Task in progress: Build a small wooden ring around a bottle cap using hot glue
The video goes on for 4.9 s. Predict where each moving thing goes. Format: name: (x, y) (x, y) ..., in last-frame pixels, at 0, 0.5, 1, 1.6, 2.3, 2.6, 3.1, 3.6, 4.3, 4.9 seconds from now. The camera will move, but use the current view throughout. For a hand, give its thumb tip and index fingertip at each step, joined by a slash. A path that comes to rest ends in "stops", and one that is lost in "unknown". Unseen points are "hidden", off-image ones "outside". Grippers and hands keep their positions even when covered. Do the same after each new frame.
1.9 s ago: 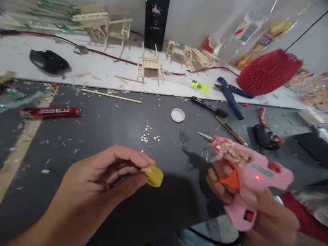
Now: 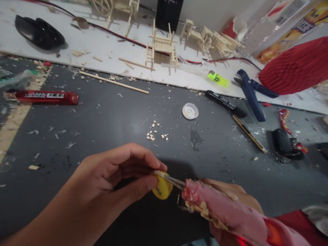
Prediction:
yellow bottle cap with partial wooden ring: (162, 186) (161, 181) (156, 166) (156, 165) (168, 194) (167, 192) (166, 192) (168, 194) (168, 193) (166, 191)
pink hot glue gun: hidden (244, 177) (226, 159) stops
tiny wooden piece: hidden hidden hidden (180, 194) (177, 192) (171, 191) (168, 191) hidden hidden hidden
left hand: (163, 175)/(157, 171) (160, 169)/(154, 163) (152, 157)/(143, 152) (151, 155)/(142, 149) (161, 192)/(167, 192) (155, 193)/(164, 196) (157, 192)/(166, 197) (164, 189)/(168, 190) (156, 191)/(166, 200) (151, 189)/(165, 200)

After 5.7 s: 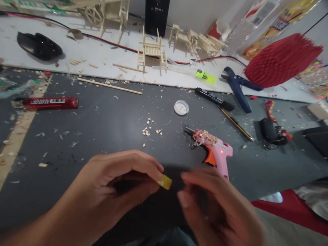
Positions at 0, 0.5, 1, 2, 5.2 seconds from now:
yellow bottle cap with partial wooden ring: (165, 182) (167, 198) (164, 203) (159, 239) (161, 183)
left hand: (154, 178)/(163, 188) (157, 191)/(166, 185) (157, 195)/(164, 169) (144, 236)/(166, 227) (162, 174)/(158, 171)
right hand: (187, 183)/(186, 179) (184, 179)/(162, 181) (153, 181)/(155, 203) (238, 119)/(234, 111) unknown

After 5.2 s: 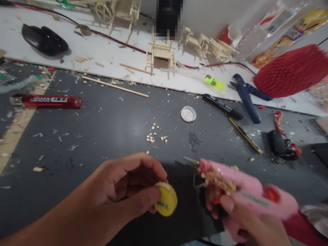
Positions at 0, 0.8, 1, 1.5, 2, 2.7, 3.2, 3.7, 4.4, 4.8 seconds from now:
yellow bottle cap with partial wooden ring: (166, 200) (163, 209) (163, 209) (163, 202) (165, 196) (163, 198) (164, 196) (163, 197) (162, 199) (162, 200)
tiny wooden piece: hidden hidden hidden (182, 163) (173, 201) (169, 201) hidden hidden hidden hidden
left hand: (167, 190)/(163, 184) (166, 199)/(157, 196) (165, 200)/(157, 196) (166, 196)/(157, 194) (162, 197)/(160, 197) (164, 200)/(166, 203) (162, 196)/(164, 196) (163, 198)/(165, 196) (159, 195)/(168, 200) (162, 196)/(168, 201)

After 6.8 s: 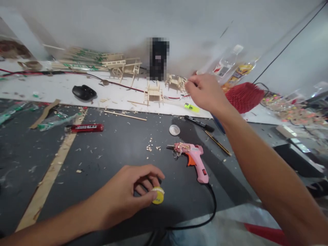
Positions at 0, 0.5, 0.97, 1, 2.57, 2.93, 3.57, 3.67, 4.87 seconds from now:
yellow bottle cap with partial wooden ring: (158, 195) (157, 197) (155, 196) (155, 195) hidden (154, 205) (153, 205) (153, 205) (168, 212)
neon green lighter: (192, 107) (192, 107) (192, 107) (192, 107) (176, 184) (172, 189) (171, 192) (173, 191) (196, 214)
left hand: (160, 197)/(165, 185) (159, 196)/(163, 189) (160, 187)/(159, 186) (159, 186)/(159, 186) unknown
right hand: (187, 87)/(194, 94) (181, 97)/(179, 109) (214, 111)/(212, 117) (214, 113)/(213, 120) (170, 188)/(176, 202) (165, 196)/(176, 206) (163, 202)/(172, 209) (166, 198)/(172, 207) (162, 226)/(173, 231)

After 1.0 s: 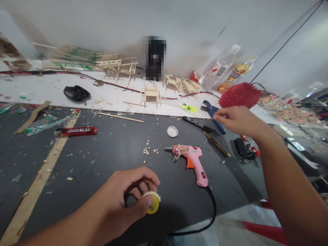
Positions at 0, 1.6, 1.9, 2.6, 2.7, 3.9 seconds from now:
yellow bottle cap with partial wooden ring: (152, 203) hidden (150, 216) (149, 215) (149, 215) (165, 221)
neon green lighter: (189, 108) (174, 191) (170, 197) (168, 199) (171, 199) (195, 223)
right hand: (212, 114)/(211, 120) (167, 197)/(174, 209) (162, 205)/(174, 214) (160, 212)/(169, 218) (163, 208)/(170, 215) (159, 238)/(170, 243)

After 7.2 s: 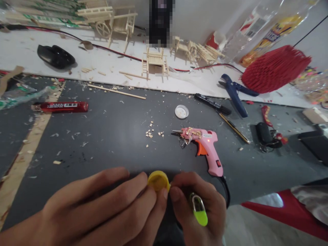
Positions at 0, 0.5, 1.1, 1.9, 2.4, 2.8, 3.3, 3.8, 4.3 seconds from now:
yellow bottle cap with partial wooden ring: (158, 183) (128, 129) hidden (138, 145) hidden hidden hidden (212, 91) hidden
neon green lighter: (199, 210) (239, 219) (202, 81) (174, 145) hidden hidden hidden (270, 85) hidden
left hand: (148, 208)/(169, 198) (131, 132)/(128, 124) unknown
right hand: (168, 185)/(169, 201) (205, 190)/(200, 223) (170, 81)/(177, 107) (112, 166)/(120, 159) unknown

